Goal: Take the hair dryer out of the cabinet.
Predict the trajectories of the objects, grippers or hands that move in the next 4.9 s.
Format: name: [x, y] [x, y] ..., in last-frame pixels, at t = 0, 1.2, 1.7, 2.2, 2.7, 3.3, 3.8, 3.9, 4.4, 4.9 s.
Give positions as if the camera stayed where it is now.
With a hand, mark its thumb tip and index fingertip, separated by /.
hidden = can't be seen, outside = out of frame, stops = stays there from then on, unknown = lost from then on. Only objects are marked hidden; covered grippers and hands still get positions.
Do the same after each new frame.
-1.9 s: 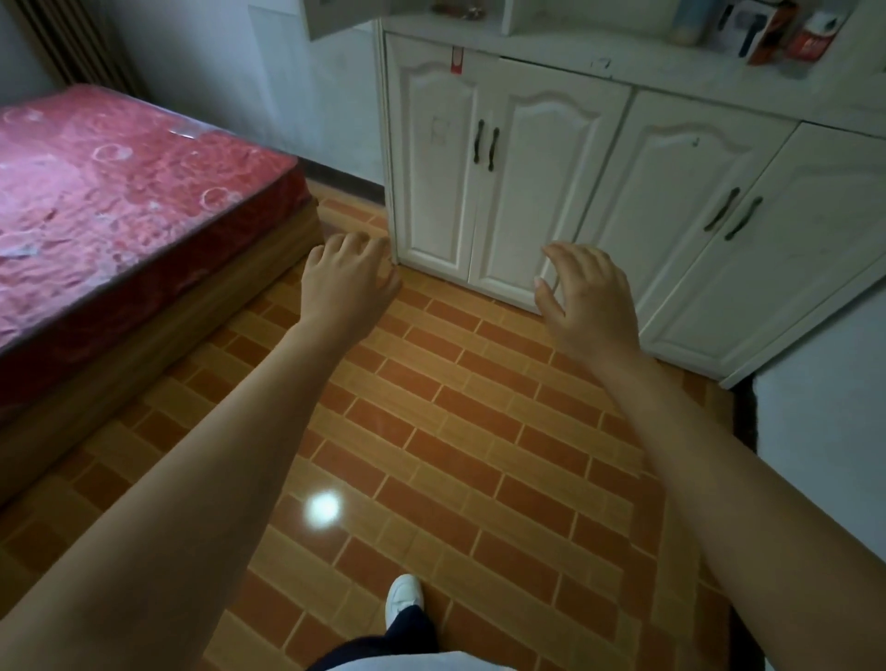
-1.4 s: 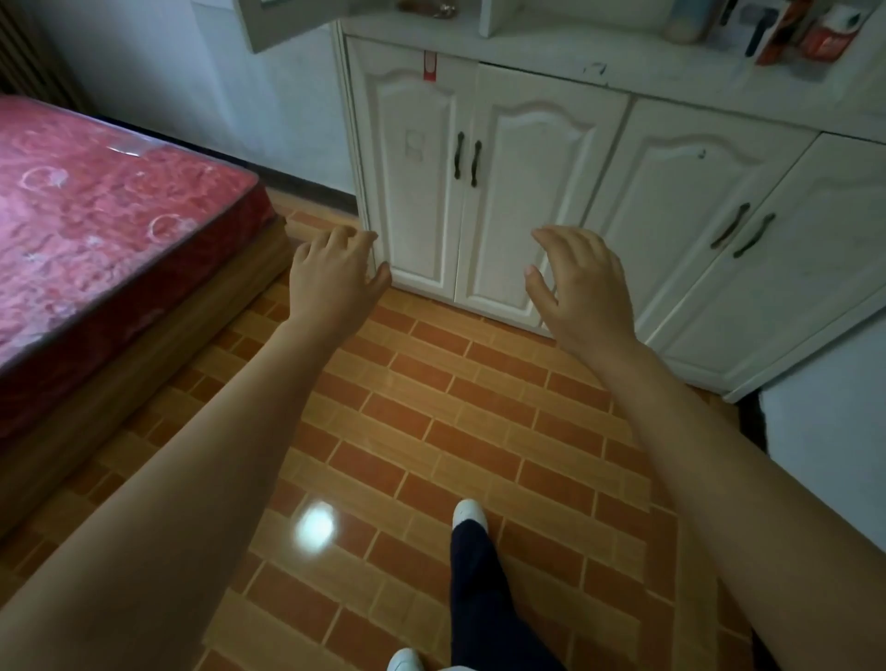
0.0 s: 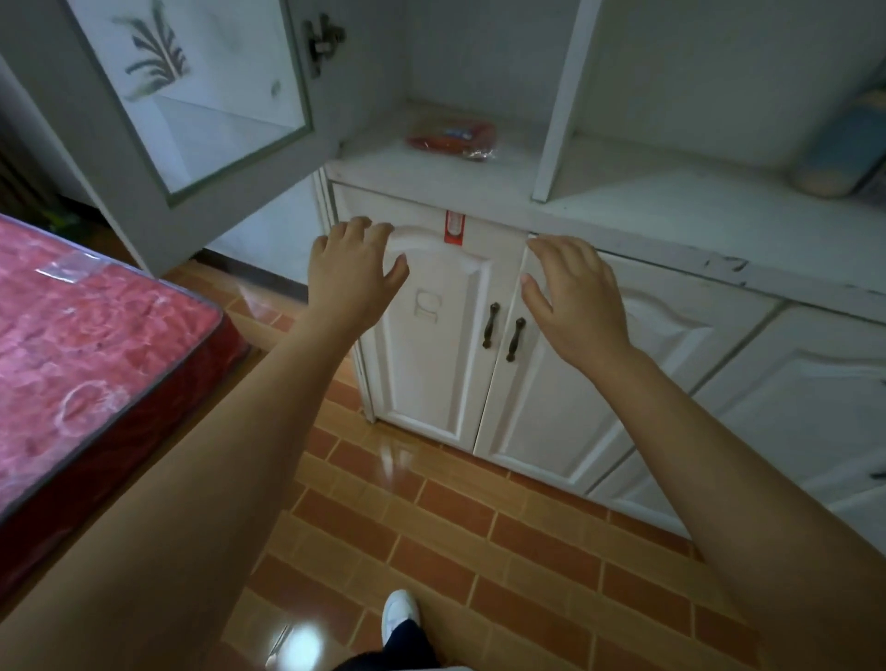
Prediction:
left hand: [401, 255]/[384, 223] outside outside outside outside outside outside outside outside outside
right hand: [528, 273]/[534, 246] outside outside outside outside outside outside outside outside [523, 60]/[554, 24]

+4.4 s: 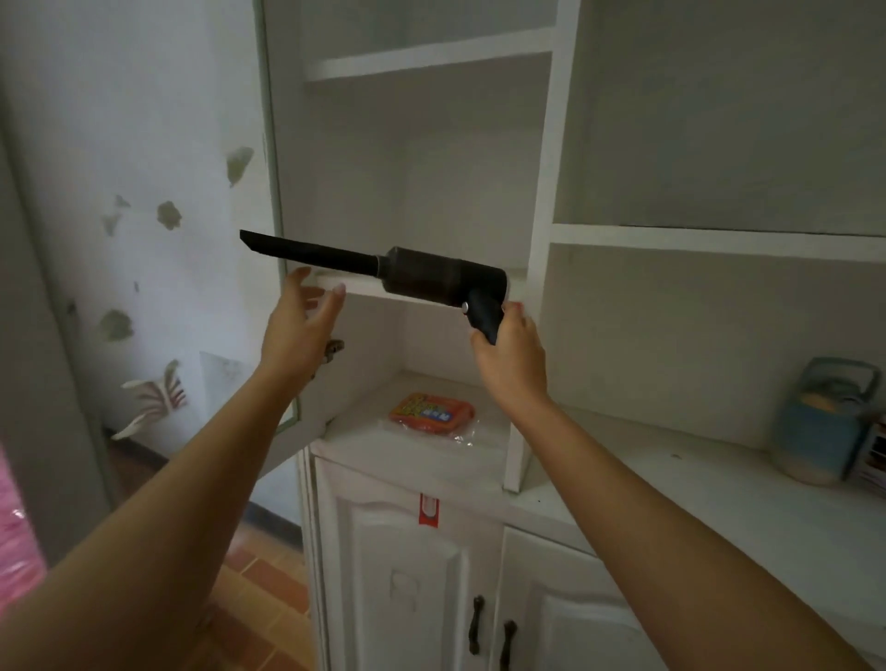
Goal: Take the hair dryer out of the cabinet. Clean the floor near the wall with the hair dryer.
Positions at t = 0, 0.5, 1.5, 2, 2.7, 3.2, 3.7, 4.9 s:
black handheld vacuum (hair dryer) with long nozzle: [431, 277] [417, 351] [547, 528] [744, 627] hidden hidden hidden hidden
left hand: [340, 280]/[312, 260] [281, 343]/[295, 340] [370, 470]/[400, 468] [519, 518]/[538, 506] outside unknown
right hand: [474, 324]/[497, 300] [459, 419]/[487, 386] [587, 625]/[618, 611] outside unknown

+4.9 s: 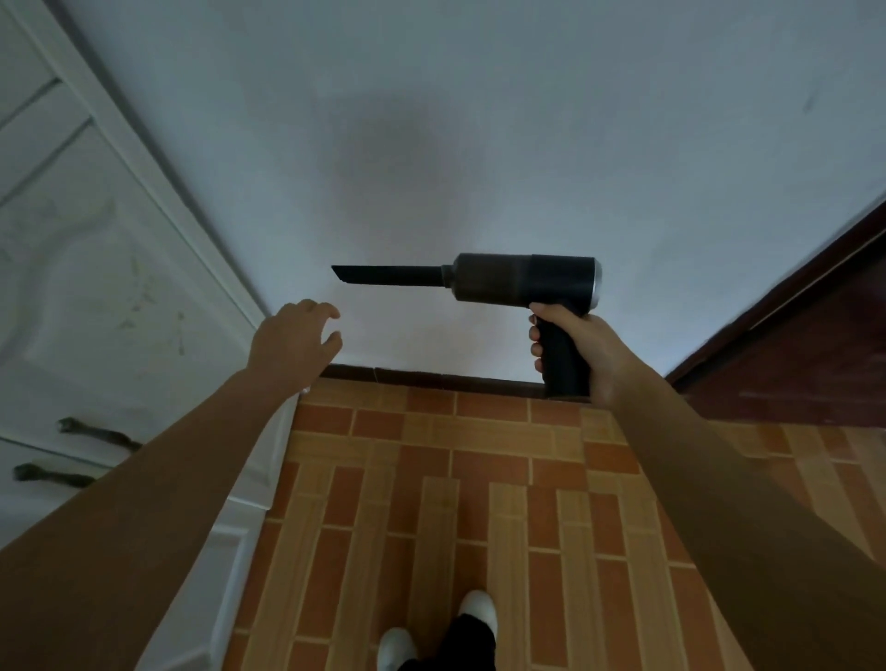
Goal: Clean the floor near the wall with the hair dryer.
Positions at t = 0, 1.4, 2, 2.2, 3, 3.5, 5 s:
black handheld vacuum (hair dryer) with long nozzle: [504, 279] [423, 410] [411, 413] [411, 413] [394, 411] [374, 401] [344, 412]
left hand: [336, 325]/[333, 306] [366, 425]/[362, 416] [359, 425]/[353, 425] [358, 425]/[353, 425] [354, 425]/[345, 416] [343, 434]/[336, 418] [337, 447]/[324, 432]
right hand: [527, 310]/[526, 321] [429, 418]/[426, 426] [418, 421]/[417, 428] [417, 420]/[417, 427] [399, 419]/[401, 421] [375, 414]/[378, 403] [353, 422]/[348, 400]

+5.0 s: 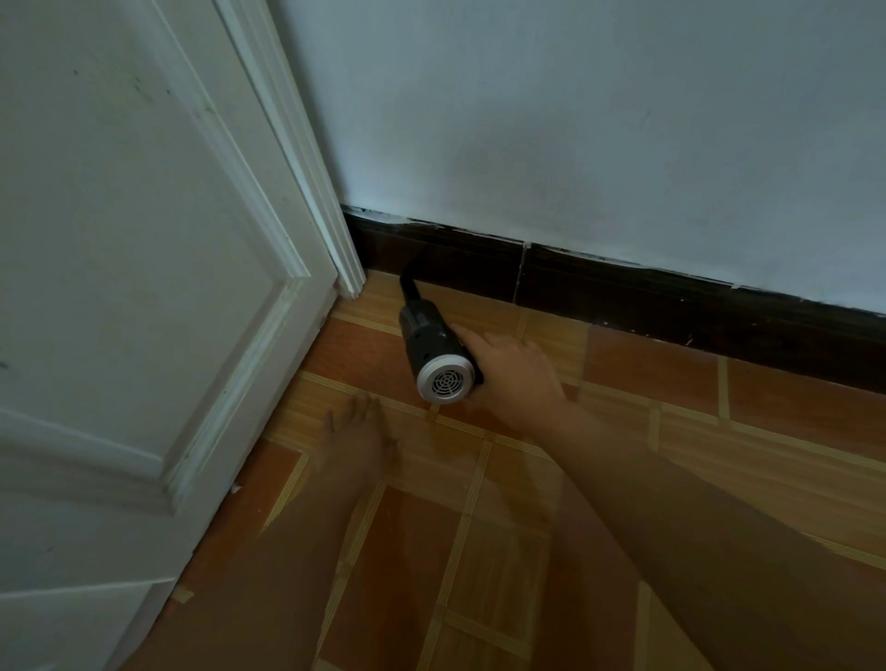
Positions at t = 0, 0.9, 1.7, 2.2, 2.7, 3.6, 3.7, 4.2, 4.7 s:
black handheld vacuum (hair dryer) with long nozzle: [431, 342] [445, 350] [422, 349] [470, 362] [434, 351] [480, 375] [496, 381] [558, 415] [602, 423]
left hand: [395, 433]/[371, 389] [382, 432]/[364, 396] [381, 444]/[362, 399] [388, 441]/[375, 409] [377, 439]/[369, 406] [414, 435]/[406, 396] [429, 442]/[423, 400] [463, 465]/[463, 412] [483, 478]/[483, 419]
right hand: [452, 375]/[448, 310] [457, 385]/[460, 329] [448, 376]/[442, 320] [492, 393]/[490, 332] [457, 384]/[453, 323] [503, 412]/[499, 345] [525, 416]/[518, 351] [591, 457]/[585, 390] [634, 469]/[630, 407]

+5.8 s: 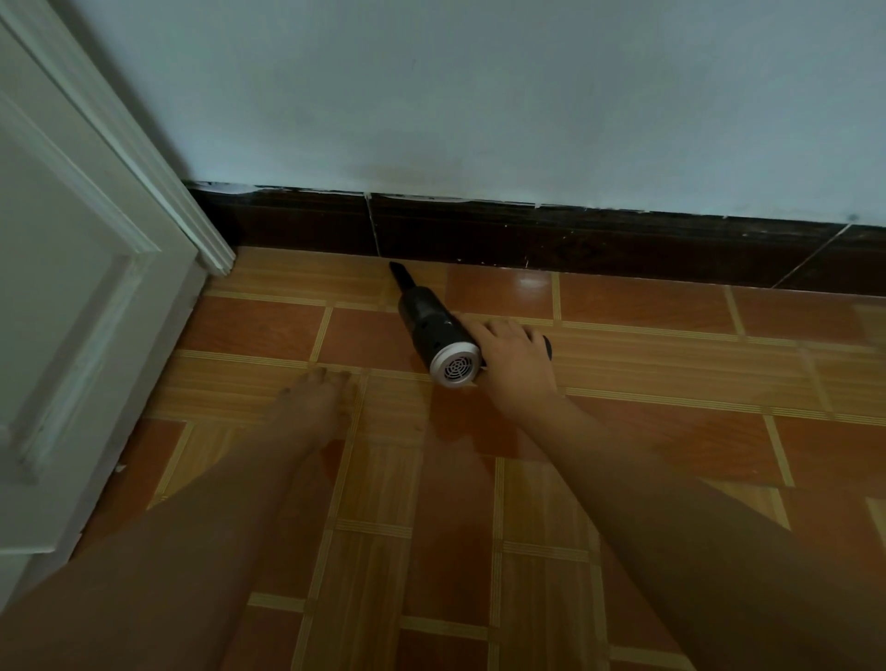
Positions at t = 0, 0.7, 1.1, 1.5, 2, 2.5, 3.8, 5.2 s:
black handheld vacuum (hair dryer) with long nozzle: [433, 328] [511, 342] [489, 337] [443, 334] [430, 334] [486, 336] [502, 341] [599, 367]
left hand: [348, 413]/[345, 365] [386, 402]/[389, 353] [374, 403]/[375, 353] [352, 409]/[352, 356] [345, 411]/[341, 360] [380, 397]/[382, 345] [397, 399]/[403, 351] [443, 395]/[451, 346]
right hand: [467, 359]/[458, 307] [541, 380]/[539, 322] [514, 373]/[515, 317] [475, 368]/[469, 316] [464, 363]/[454, 313] [515, 365]/[510, 311] [533, 373]/[527, 318] [632, 404]/[629, 341]

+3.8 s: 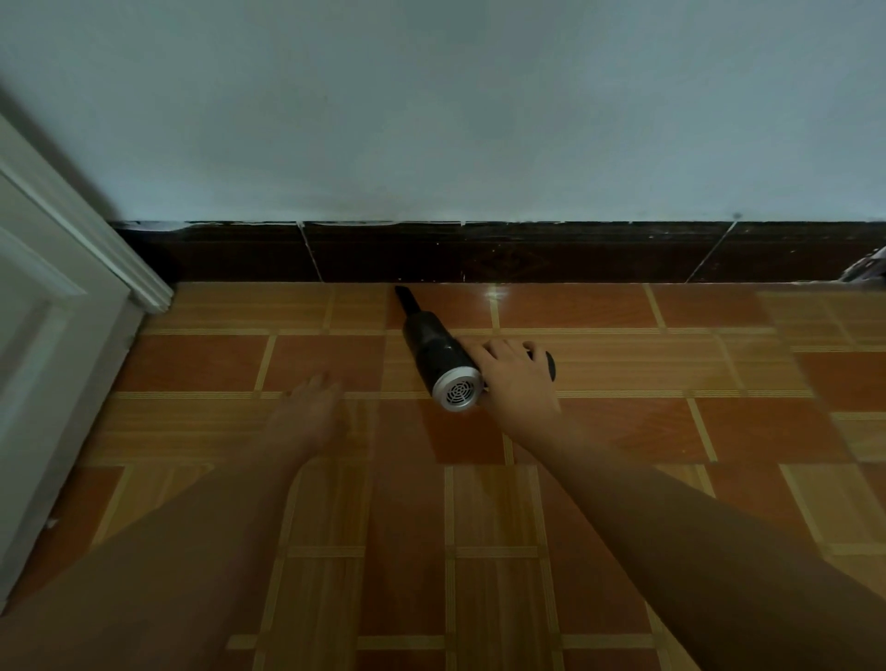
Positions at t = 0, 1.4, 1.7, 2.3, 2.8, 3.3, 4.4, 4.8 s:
black handheld vacuum (hair dryer) with long nozzle: [438, 353] [528, 368] [541, 365] [464, 357] [420, 350] [517, 351] [612, 332] [609, 340]
left hand: [343, 419]/[346, 371] [387, 410]/[393, 362] [391, 412]/[397, 361] [341, 424]/[343, 376] [346, 388]/[349, 358] [410, 392]/[425, 340] [595, 362]/[579, 328] [526, 385]/[517, 340]
right hand: [469, 380]/[459, 328] [561, 400]/[552, 342] [571, 401]/[566, 343] [493, 389]/[487, 336] [451, 379]/[442, 321] [552, 376]/[535, 320] [646, 347]/[626, 308] [645, 359]/[624, 324]

